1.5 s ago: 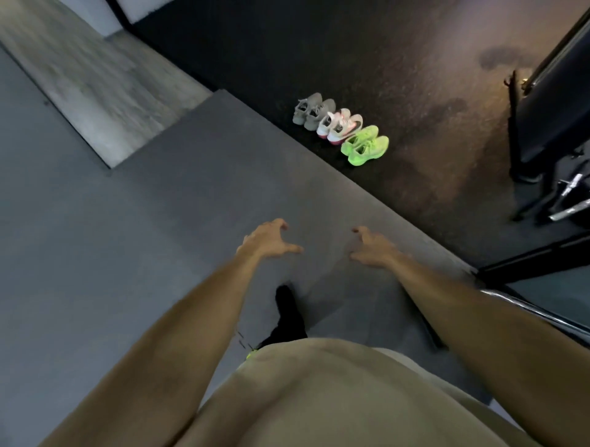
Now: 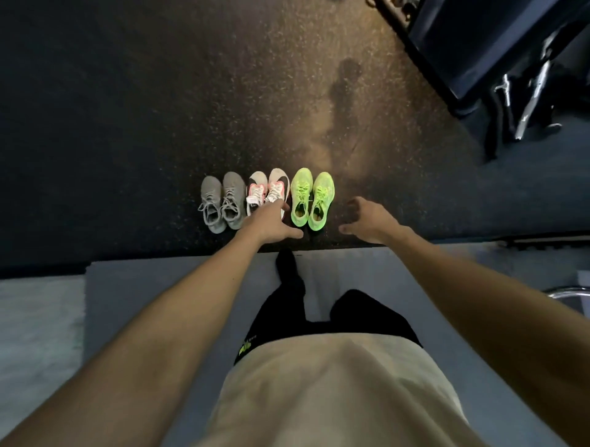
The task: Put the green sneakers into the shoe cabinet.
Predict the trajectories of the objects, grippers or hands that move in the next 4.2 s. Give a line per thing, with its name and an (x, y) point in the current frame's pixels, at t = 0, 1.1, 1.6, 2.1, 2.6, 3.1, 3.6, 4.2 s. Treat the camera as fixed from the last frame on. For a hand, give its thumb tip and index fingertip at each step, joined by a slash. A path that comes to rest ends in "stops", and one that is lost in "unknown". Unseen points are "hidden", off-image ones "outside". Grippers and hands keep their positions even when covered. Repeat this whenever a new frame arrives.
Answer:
neon green sneaker (left shoe): (301, 196) (301, 192) (304, 175) (316, 119) (345, 94) (456, 178) outside outside
neon green sneaker (right shoe): (321, 200) (321, 196) (325, 180) (354, 129) (393, 115) (492, 239) outside outside
left hand: (304, 232)/(288, 207) (300, 220)/(302, 219) (302, 202)/(304, 203) (309, 164)/(313, 164) (334, 155)/(336, 155) (401, 225)/(406, 225) outside outside
right hand: (337, 228)/(348, 204) (311, 226)/(314, 223) (320, 205)/(319, 206) (335, 170)/(337, 172) (364, 167)/(367, 170) (419, 269)/(420, 280) outside outside

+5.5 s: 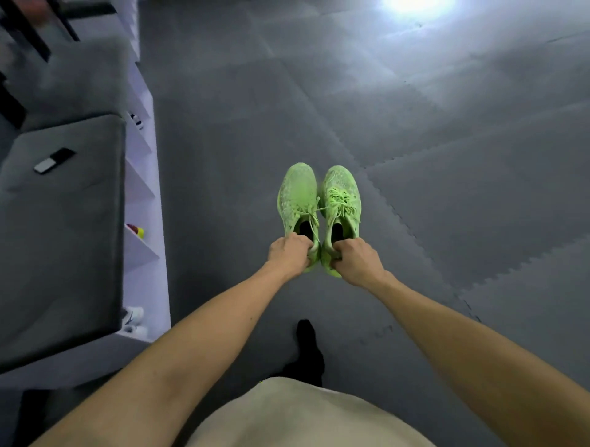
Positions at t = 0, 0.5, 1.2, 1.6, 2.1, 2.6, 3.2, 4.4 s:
neon green sneaker (left shoe): (300, 209) (299, 111) (202, 78) (147, 100) (130, 129) (158, 192) (164, 258) (115, 286)
neon green sneaker (right shoe): (341, 212) (330, 113) (223, 68) (163, 85) (132, 115) (157, 176) (162, 241) (117, 269)
left hand: (305, 256)/(303, 256) (303, 149)/(301, 145) (228, 106)/(228, 103) (182, 119)/(183, 116) (173, 139)/(171, 130) (192, 188)/(189, 184) (188, 249)/(187, 251) (142, 281)/(122, 284)
right hand: (339, 260)/(343, 261) (329, 146)/(333, 144) (243, 93)/(247, 86) (195, 101)/(194, 99) (170, 120)/(170, 124) (187, 171)/(187, 175) (185, 237)/(184, 240) (142, 269)/(127, 270)

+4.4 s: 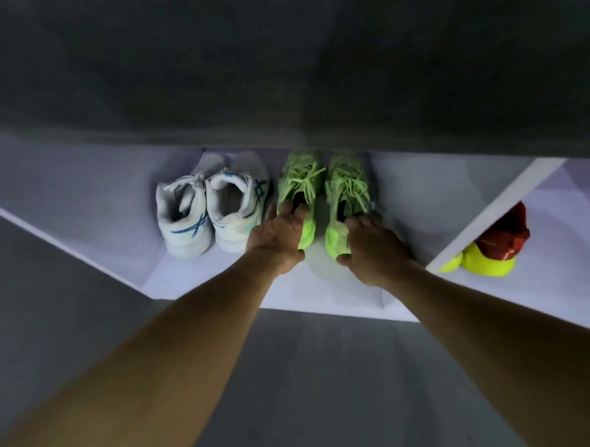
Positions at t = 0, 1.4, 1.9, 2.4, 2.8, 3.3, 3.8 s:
neon green sneaker (left shoe): (299, 192) (288, 226) (288, 226) (288, 226) (288, 226) hidden hidden
neon green sneaker (right shoe): (348, 196) (346, 233) (346, 233) (346, 233) (346, 233) hidden hidden

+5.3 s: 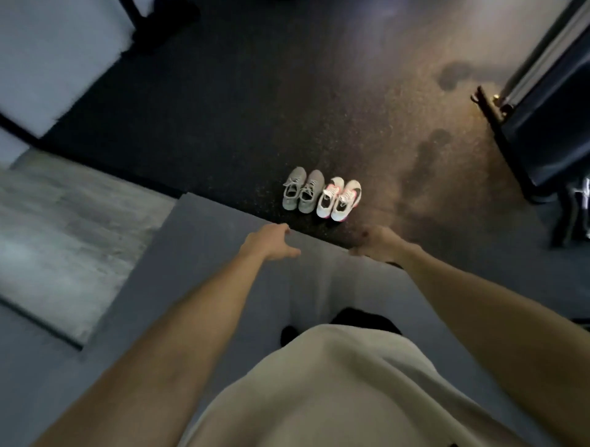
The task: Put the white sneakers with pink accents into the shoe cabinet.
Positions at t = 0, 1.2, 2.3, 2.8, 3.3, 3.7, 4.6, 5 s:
white sneaker with pink accents (left shoe): (330, 197) (330, 197) (341, 163) (352, 99) (372, 57) (418, 64) (515, 374) outside
white sneaker with pink accents (right shoe): (347, 200) (347, 200) (361, 168) (380, 103) (405, 66) (444, 86) (488, 441) outside
left hand: (302, 249)/(289, 230) (327, 192)/(325, 187) (332, 184)/(334, 184) (342, 124)/(343, 123) (358, 86)/(360, 85) (383, 93)/(388, 93) (424, 346)/(429, 349) outside
right hand: (351, 250)/(355, 237) (341, 191)/(347, 190) (346, 185)/(347, 185) (360, 126)/(361, 126) (377, 94)/(376, 95) (393, 106)/(394, 107) (392, 379)/(389, 384) outside

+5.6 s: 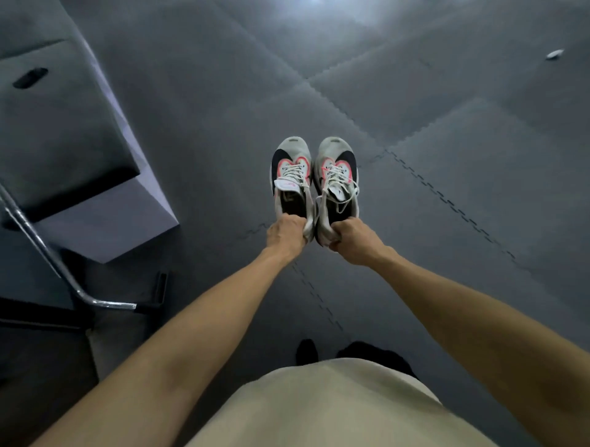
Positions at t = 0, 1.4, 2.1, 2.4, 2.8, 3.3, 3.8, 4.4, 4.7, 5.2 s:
white sneaker with pink accents (left shoe): (292, 183) outside outside outside outside outside outside outside (104, 33) (111, 77)
white sneaker with pink accents (right shoe): (336, 185) outside outside outside outside outside outside outside (104, 35) (110, 78)
left hand: (299, 231)/(301, 230) (275, 19)/(274, 20) outside outside outside outside outside (120, 17)/(121, 18) (131, 56)/(131, 59) (130, 96)/(128, 97)
right hand: (334, 240)/(340, 238) (292, 16)/(296, 9) outside outside outside outside outside (118, 10)/(119, 11) (129, 49)/(129, 50) (129, 89)/(127, 93)

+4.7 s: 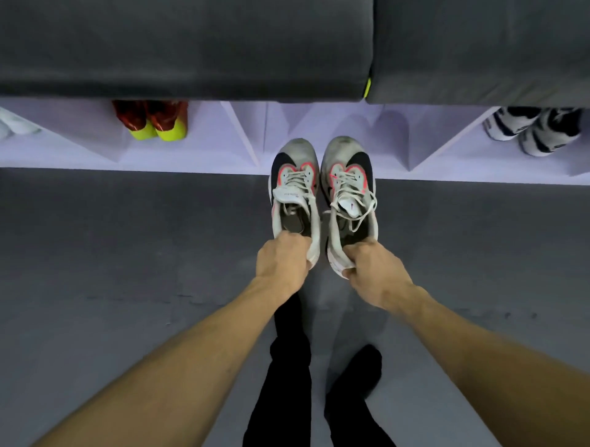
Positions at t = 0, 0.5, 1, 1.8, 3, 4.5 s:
white sneaker with pink accents (left shoe): (295, 194) (285, 167) (282, 124) (285, 122) (285, 122) hidden
white sneaker with pink accents (right shoe): (349, 198) (317, 167) (309, 123) (317, 122) (317, 122) hidden
left hand: (308, 258)/(303, 253) (289, 200)/(290, 195) (288, 153)/(288, 143) (294, 190)/(286, 155) unknown
right hand: (349, 268)/(346, 268) (321, 207)/(317, 199) (309, 156)/(308, 152) (316, 191)/(322, 151) unknown

